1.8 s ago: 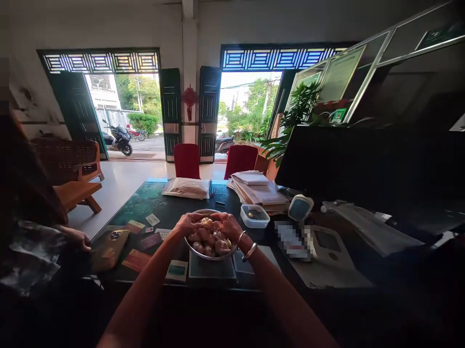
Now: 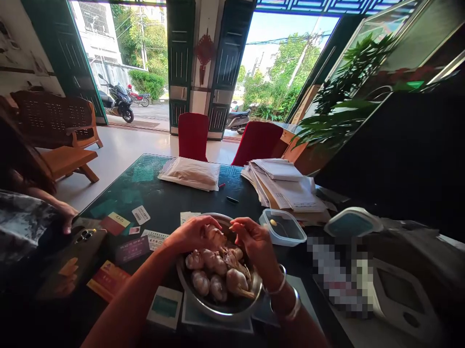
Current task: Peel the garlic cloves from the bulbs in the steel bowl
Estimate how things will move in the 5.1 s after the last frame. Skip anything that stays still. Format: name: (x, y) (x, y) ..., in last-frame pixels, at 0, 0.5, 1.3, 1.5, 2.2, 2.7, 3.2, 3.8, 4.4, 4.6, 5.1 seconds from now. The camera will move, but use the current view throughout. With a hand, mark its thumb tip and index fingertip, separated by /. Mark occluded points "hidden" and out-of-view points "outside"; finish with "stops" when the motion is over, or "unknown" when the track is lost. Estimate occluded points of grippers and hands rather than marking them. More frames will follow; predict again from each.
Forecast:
single garlic clove: (232, 227) (222, 229) (220, 231) (220, 233) (225, 236) (221, 233) stops
left hand: (216, 252)/(221, 231) (222, 233)/(223, 227) (220, 236)/(220, 232) (222, 238)/(220, 236) (224, 239)/(225, 238) (223, 236)/(223, 233) (222, 237)/(223, 238) (221, 240)/(222, 227) (220, 243)/(216, 236) stops
right hand: (235, 224)/(231, 227) (227, 228)/(225, 231) (223, 237)/(218, 235) (223, 237)/(217, 237) (227, 239)/(227, 244) (225, 237)/(220, 238) (224, 238)/(220, 242) (222, 237)/(218, 239) (222, 237)/(217, 240) (223, 237)/(218, 240) (224, 238)/(219, 243)

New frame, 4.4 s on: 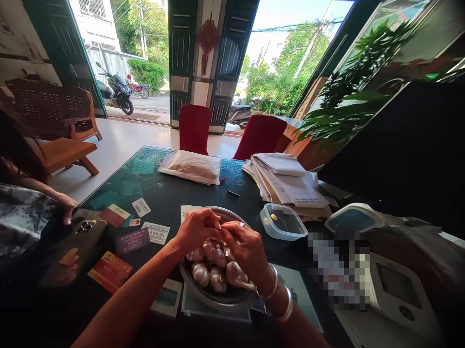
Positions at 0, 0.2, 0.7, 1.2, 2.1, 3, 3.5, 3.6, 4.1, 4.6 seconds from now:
left hand: (221, 235)/(217, 229) (221, 236)/(218, 228) (219, 236)/(219, 228) (224, 236)/(226, 223) (220, 226)/(223, 221) (224, 234)/(226, 231) (222, 234)/(226, 229) (222, 233)/(225, 227) (219, 227)/(224, 214) (221, 229)/(222, 217)
right hand: (224, 230)/(218, 232) (225, 229)/(220, 232) (226, 231)/(221, 235) (228, 228)/(226, 231) (233, 229)/(228, 231) (229, 230)/(225, 233) (228, 228)/(223, 229) (232, 225)/(228, 228) (231, 229)/(228, 233) (222, 230)/(218, 228)

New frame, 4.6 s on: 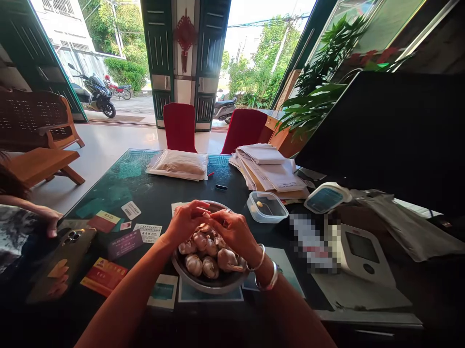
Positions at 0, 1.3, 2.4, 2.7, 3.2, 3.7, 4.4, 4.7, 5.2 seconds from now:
left hand: (209, 219)/(210, 208) (210, 223)/(208, 221) (211, 222)/(211, 219) (210, 222)/(209, 218) (206, 217)/(207, 213) (206, 213)/(208, 199) (210, 221)/(211, 215) stops
right hand: (210, 220)/(206, 219) (212, 219)/(208, 221) (214, 218)/(211, 222) (219, 215)/(218, 222) (215, 218)/(209, 216) (216, 218)/(210, 222) (216, 218)/(211, 223) (218, 219)/(214, 223) (221, 215)/(217, 219)

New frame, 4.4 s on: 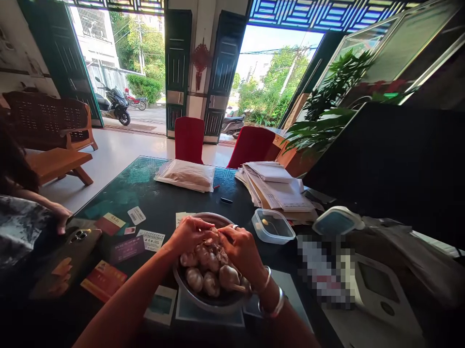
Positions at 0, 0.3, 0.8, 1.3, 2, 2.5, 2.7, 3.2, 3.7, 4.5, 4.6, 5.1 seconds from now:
left hand: (215, 234)/(215, 227) (216, 236)/(217, 227) (215, 233)/(219, 229) (210, 226)/(213, 224) (216, 233)/(219, 226) (214, 230)/(220, 224) (215, 231)/(223, 225) (216, 237)/(220, 237) (212, 236)/(216, 240) (208, 227)/(214, 221) (209, 230)/(214, 220) (213, 230)/(217, 229)
right hand: (221, 232)/(215, 236) (223, 232)/(218, 236) (225, 228)/(221, 233) (227, 237)/(224, 243) (218, 230)/(216, 230) (220, 230)/(216, 227) (220, 230)/(214, 228) (218, 232)/(214, 233) (219, 232)/(216, 235) (228, 234)/(222, 235) (226, 236)/(219, 235) (221, 228)/(215, 228)

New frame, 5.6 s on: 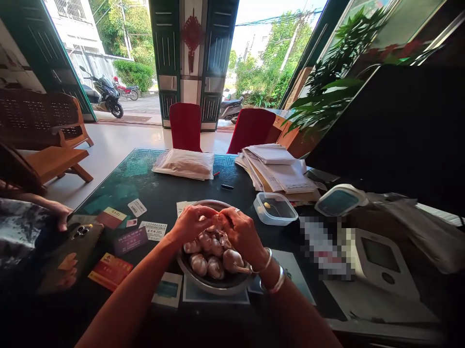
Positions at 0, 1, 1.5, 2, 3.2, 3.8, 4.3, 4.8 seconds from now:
single garlic clove: (217, 217) (216, 217) (213, 210) (217, 212) (213, 208) (216, 212) stops
left hand: (215, 220)/(220, 217) (214, 219)/(218, 218) (212, 212)/(215, 210) (212, 216)/(218, 209) (210, 209)/(217, 209) (213, 215)/(217, 211) stops

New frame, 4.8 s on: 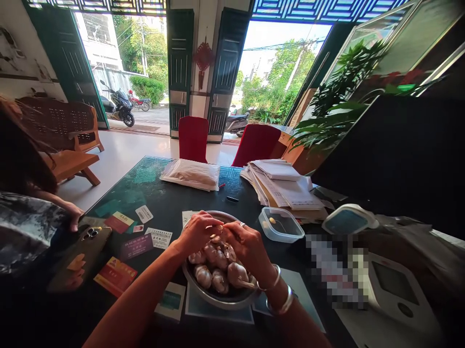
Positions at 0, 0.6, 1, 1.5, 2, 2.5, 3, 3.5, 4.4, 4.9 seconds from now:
single garlic clove: (223, 227) (224, 228) (222, 229) (222, 231) (216, 219) (218, 225) (224, 226) (226, 225) (229, 228) (221, 227)
left hand: (219, 230)/(225, 226) (219, 230)/(225, 227) (217, 229)/(227, 222) (217, 226)/(224, 229) (218, 218)/(217, 220) (220, 227)/(221, 221) (221, 230)/(224, 222) (220, 227)/(223, 230) (224, 230)/(226, 231) (220, 226)/(221, 231)
right hand: (227, 230)/(221, 231) (228, 231)/(226, 237) (230, 230)/(228, 235) (225, 231)/(226, 236) (233, 231)/(232, 237) (231, 230)/(224, 225) (227, 229)/(222, 225) (227, 228)/(224, 225) (225, 230)/(230, 234) (224, 230)/(221, 229)

